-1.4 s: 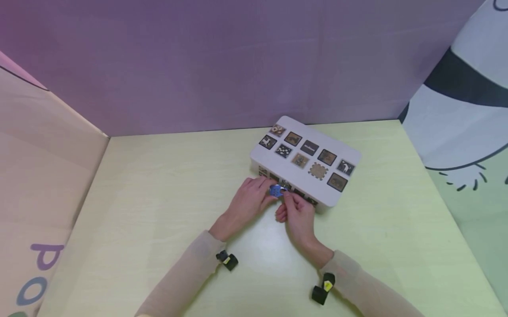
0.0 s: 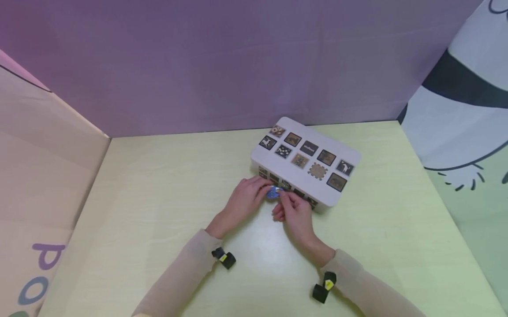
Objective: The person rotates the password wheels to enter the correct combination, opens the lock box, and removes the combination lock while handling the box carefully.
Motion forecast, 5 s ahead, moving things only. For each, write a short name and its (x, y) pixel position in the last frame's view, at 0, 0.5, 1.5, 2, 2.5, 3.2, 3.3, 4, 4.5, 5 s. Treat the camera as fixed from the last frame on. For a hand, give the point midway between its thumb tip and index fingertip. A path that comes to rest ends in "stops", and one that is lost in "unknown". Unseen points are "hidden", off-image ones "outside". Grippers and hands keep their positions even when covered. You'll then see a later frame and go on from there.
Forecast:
small blue combination padlock: (273, 193) (269, 194) (261, 194) (256, 195) (250, 196) (244, 198) (243, 198) (239, 198) stops
left hand: (273, 187) (270, 187) (260, 190) (255, 191) (249, 193) (241, 195) (241, 195) (236, 196) stops
right hand: (278, 195) (276, 194) (267, 192) (262, 195) (256, 195) (249, 196) (248, 196) (244, 195) stops

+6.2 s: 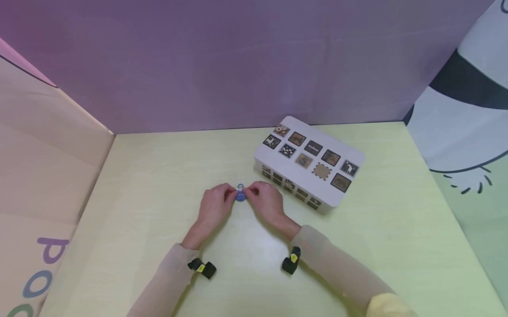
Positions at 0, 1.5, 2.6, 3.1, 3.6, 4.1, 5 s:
left hand: (238, 192) (238, 193) (238, 193) (236, 191) (232, 188) (226, 182) (217, 175)
right hand: (246, 191) (246, 190) (246, 190) (247, 188) (250, 188) (256, 184) (272, 178)

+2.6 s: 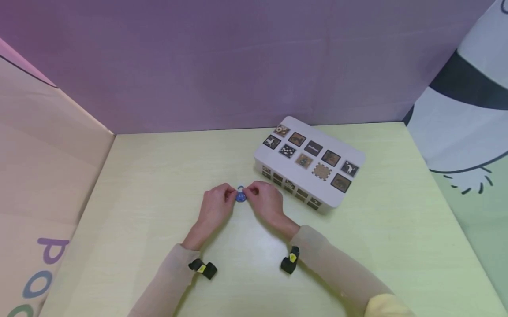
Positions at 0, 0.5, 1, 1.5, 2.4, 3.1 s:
left hand: (238, 193) (236, 191) (232, 188) (226, 183) (217, 175) (207, 170)
right hand: (246, 190) (247, 189) (250, 189) (256, 185) (272, 178) (302, 172)

